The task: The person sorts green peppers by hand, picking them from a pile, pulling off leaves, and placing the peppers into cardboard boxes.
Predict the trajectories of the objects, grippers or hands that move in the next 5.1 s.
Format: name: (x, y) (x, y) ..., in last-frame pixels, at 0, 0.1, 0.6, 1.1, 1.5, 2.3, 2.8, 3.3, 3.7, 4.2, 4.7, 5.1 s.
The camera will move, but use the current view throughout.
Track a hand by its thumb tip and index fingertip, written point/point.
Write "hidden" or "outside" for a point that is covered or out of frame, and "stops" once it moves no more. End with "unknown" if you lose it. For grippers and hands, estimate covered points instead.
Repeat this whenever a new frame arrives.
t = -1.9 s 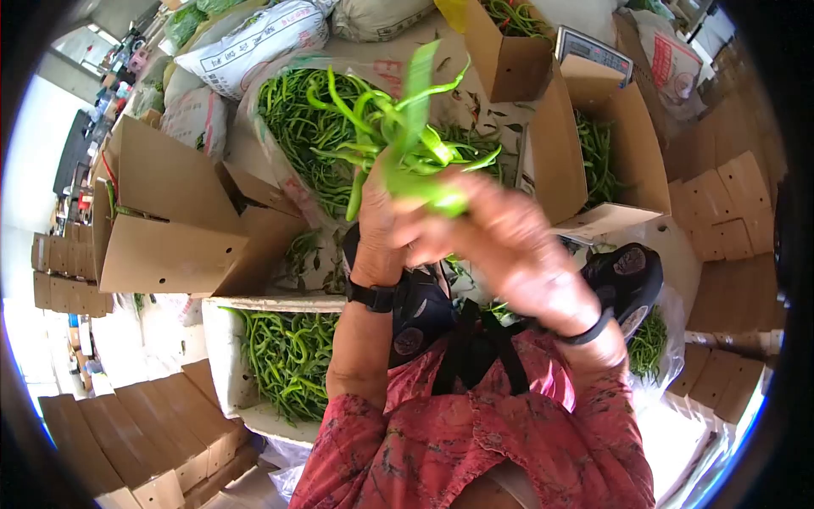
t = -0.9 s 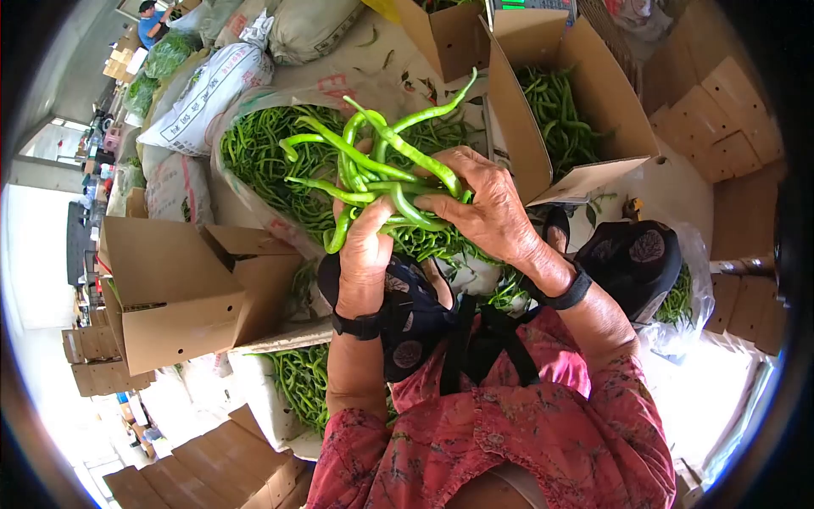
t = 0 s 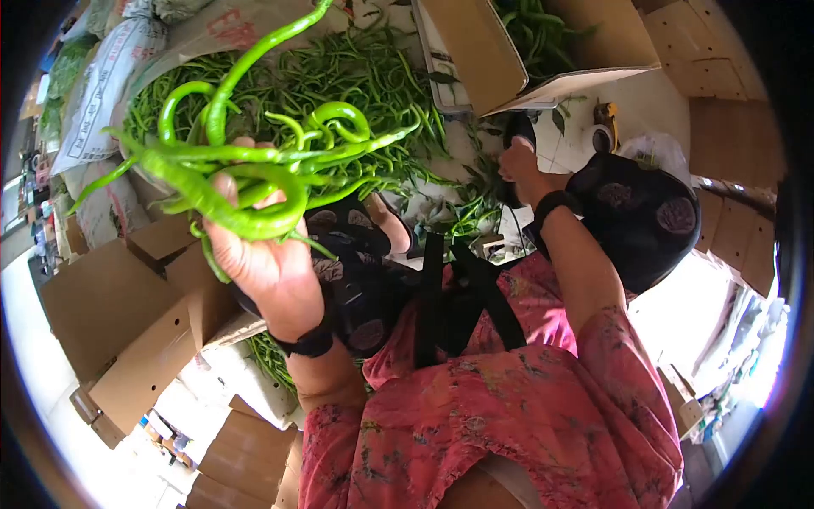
bunch of green peppers: (248, 159) (251, 156) (254, 144) (255, 144) (239, 150) (293, 145) (338, 160) (339, 202) (316, 203) (368, 190) (382, 156) (383, 155)
thick curled green pepper: (229, 210) (223, 213) (234, 172) (250, 153) (278, 337) hidden hidden hidden hidden hidden hidden hidden
left hand: (214, 188)/(225, 147) (217, 186)/(227, 145) (203, 181)/(215, 149) (223, 162)/(238, 140) (233, 170)/(233, 154) (312, 180)/(310, 131) (347, 171)/(310, 136) (327, 214)/(332, 139) (320, 188)/(300, 134) (370, 219)/(344, 156) (353, 190)/(331, 147) (318, 201)/(313, 148)
right hand: (495, 155)/(496, 153) (496, 184)/(495, 183) (485, 173)/(495, 172) (479, 180)/(482, 178) (312, 392)/(266, 323) (374, 206)/(370, 154) (443, 167)/(421, 157) (434, 155)/(418, 118) (426, 214)/(432, 173) (425, 176)/(398, 162) (450, 163)/(424, 151) (497, 159)/(446, 140)

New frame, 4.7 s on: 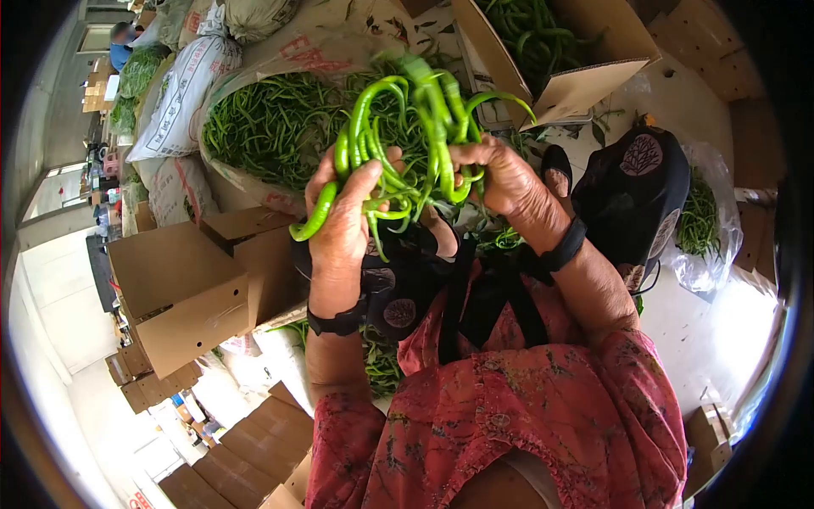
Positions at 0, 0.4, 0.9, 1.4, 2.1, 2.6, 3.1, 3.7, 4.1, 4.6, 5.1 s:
bunch of green peppers: (401, 143) (398, 140) (406, 141) (425, 141) (448, 133) (467, 136) (452, 163) (491, 146) (508, 142) (501, 134) (499, 157)
left hand: (377, 163)/(366, 137) (352, 166)/(353, 136) (351, 165)/(350, 134) (370, 162)/(373, 148) (412, 179)/(406, 154) (401, 158)/(391, 131) (394, 165)/(388, 138) (469, 212)/(463, 143) (415, 182)/(394, 126) (471, 178)/(467, 136) (459, 137)/(488, 119)
right hand: (451, 148)/(436, 142) (486, 143)/(450, 133) (475, 152)/(451, 139) (472, 171)/(453, 154) (495, 151)/(472, 127) (504, 154)/(481, 132) (491, 193)/(486, 178) (485, 158)/(470, 137) (512, 154)/(482, 129) (495, 184)/(484, 146) (485, 196)/(496, 168)

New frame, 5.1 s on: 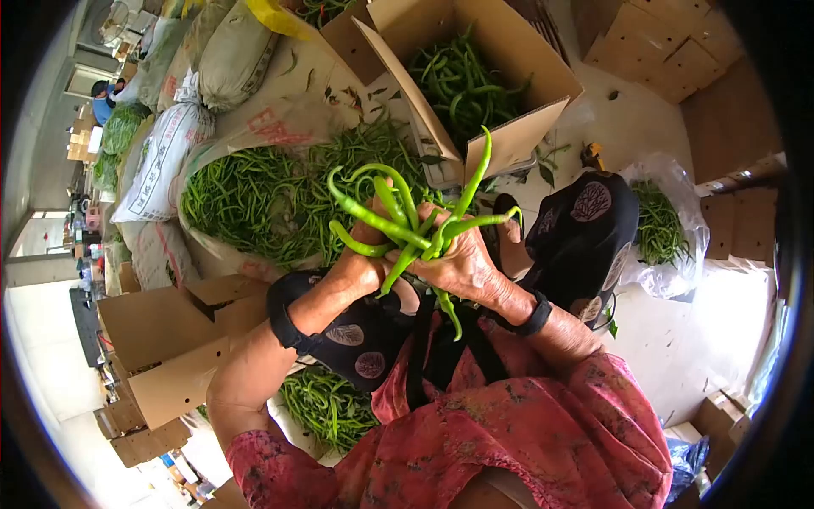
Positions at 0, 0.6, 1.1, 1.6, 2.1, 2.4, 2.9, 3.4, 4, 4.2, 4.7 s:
bunch of green peppers: (417, 227) (445, 75) hidden hidden hidden hidden hidden hidden hidden hidden hidden
bunch of green peppers: hidden hidden hidden (380, 214) (333, 198) (349, 201) (330, 202) (345, 199) (340, 192) (323, 184) (261, 184)
long light green pepper: hidden hidden hidden hidden hidden hidden hidden hidden (353, 180) (334, 167) (263, 163)
left hand: (383, 214)/(409, 194) (266, 196)/(272, 171) (357, 264)/(344, 233) (363, 223)/(345, 191) (317, 223)/(314, 197) (326, 234)/(315, 220) (315, 214)/(305, 202) (345, 219)/(337, 216) (346, 203)/(329, 199) (333, 200)/(311, 190) (276, 198)/(256, 171)
right hand: (406, 262)/(412, 237) (500, 42)/(475, 22) (413, 233)/(420, 219) (389, 207)/(410, 205) (345, 200)/(353, 200) (378, 202)/(386, 195) (355, 201)/(362, 194) (355, 216)/(359, 198) (353, 214)/(356, 211) (335, 209)/(337, 205) (281, 196)/(280, 191)

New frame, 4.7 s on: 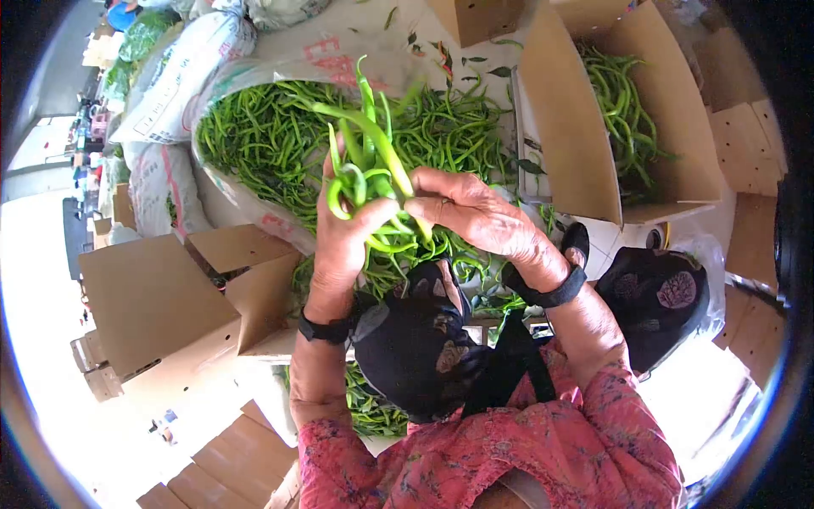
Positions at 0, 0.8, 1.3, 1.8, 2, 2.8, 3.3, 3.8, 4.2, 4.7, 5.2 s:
bunch of green peppers: (369, 172) (432, 269) (424, 282) (394, 294) (409, 296) (492, 314) (487, 329) (493, 346) (493, 348) (503, 359) (526, 358)
long light green pepper: (379, 137) (406, 130) (505, 57) hidden hidden hidden hidden hidden hidden hidden hidden
pair of long green peppers: hidden hidden hidden (471, 354) (482, 359) (531, 309) (585, 289) (645, 274) hidden hidden hidden
green pepper leaf: hidden hidden hidden (483, 326) (501, 339) hidden hidden (566, 354) (573, 359) (552, 340) hidden
left hand: (395, 204)/(352, 138) (465, 309)/(396, 194) (416, 289)/(406, 240) (340, 313)/(356, 198) (350, 319)/(369, 209) (511, 350)/(464, 235) (480, 368)/(466, 273) (509, 383)/(464, 262) (491, 390)/(457, 262) (505, 392)/(467, 288) (528, 382)/(506, 298)
right hand: (412, 210)/(402, 193) (566, 217)/(519, 202) (540, 99)/(516, 97) (547, 151)/(512, 145) (567, 216)/(530, 203) (504, 373)/(518, 269) (580, 323)/(522, 273) (627, 297)/(614, 255) (675, 236)/(684, 188) (558, 359)/(546, 347) (576, 347)/(557, 343)

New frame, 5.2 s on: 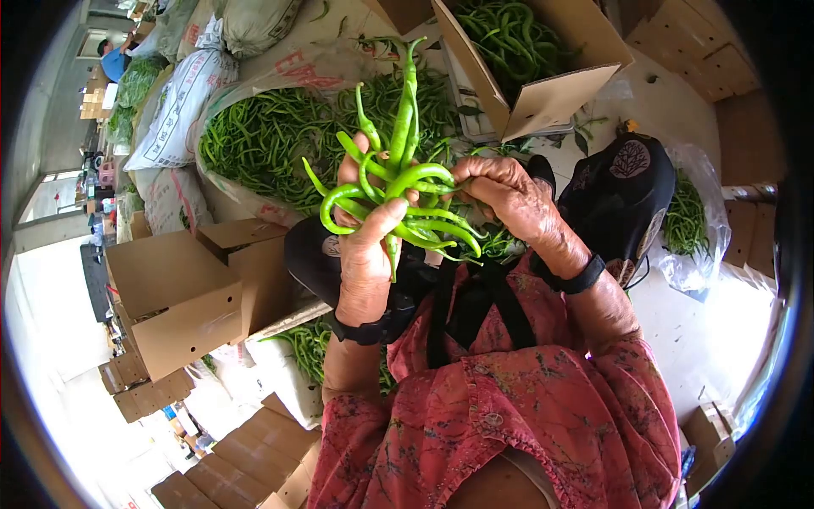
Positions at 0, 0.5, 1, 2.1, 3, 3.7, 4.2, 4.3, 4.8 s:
bunch of green peppers: (392, 185) (409, 200) (405, 200) (344, 213) (359, 180) (389, 165) (422, 154) (434, 150) (411, 171)
left hand: (397, 203)/(358, 139) (413, 216)/(385, 156) (415, 211)/(379, 159) (333, 209)/(334, 180) (339, 160)/(340, 140) (399, 195)/(370, 139) (413, 170)/(414, 145) (402, 161)/(417, 140) (371, 120)/(385, 108)
right hand: (463, 188)/(443, 188) (487, 217)/(467, 210) (479, 225)/(478, 210) (416, 262)/(394, 250) (478, 202)/(469, 183) (443, 182)/(430, 173) (425, 182)/(412, 171) (440, 163)/(419, 155) (423, 228)/(426, 200)

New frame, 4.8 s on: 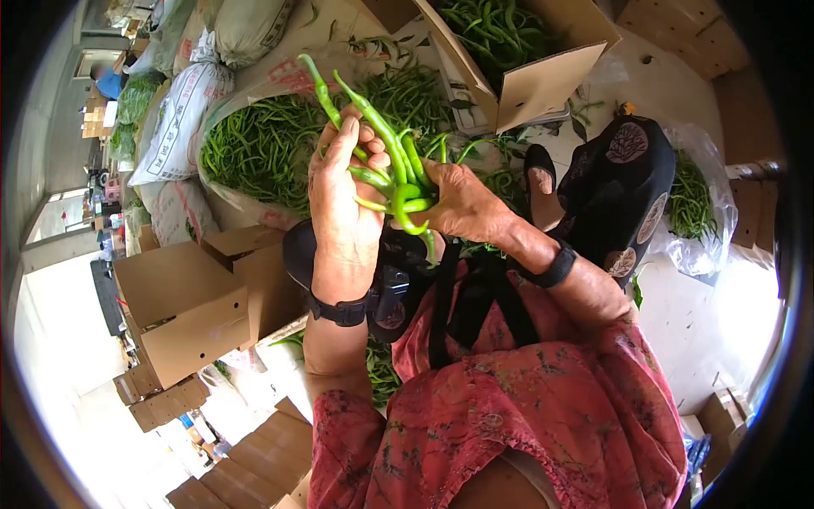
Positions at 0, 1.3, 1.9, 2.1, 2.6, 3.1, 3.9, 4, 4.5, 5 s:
bunch of green peppers: (392, 168) (489, 10) hidden hidden hidden hidden hidden hidden hidden hidden
bunch of green peppers: hidden hidden hidden hidden (376, 114) (376, 117) (374, 150) (374, 150) (374, 138) (371, 136)
left hand: (346, 121)/(360, 108) (363, 135)/(372, 99) (339, 198)/(340, 193) (373, 168)/(367, 163) (365, 143)/(358, 141) (381, 133)/(352, 120) (349, 176)/(331, 174) (349, 166)/(340, 166) (377, 159)/(352, 146) (358, 155)/(356, 152)
right hand: (409, 224)/(412, 196) (465, 77)/(452, 28) (418, 133)/(413, 122) (423, 194)/(426, 191) (410, 103)/(427, 87) (392, 112)/(399, 103) (403, 123)/(419, 116) (404, 126)/(423, 122) (385, 151)/(397, 127) (403, 135)/(408, 128)

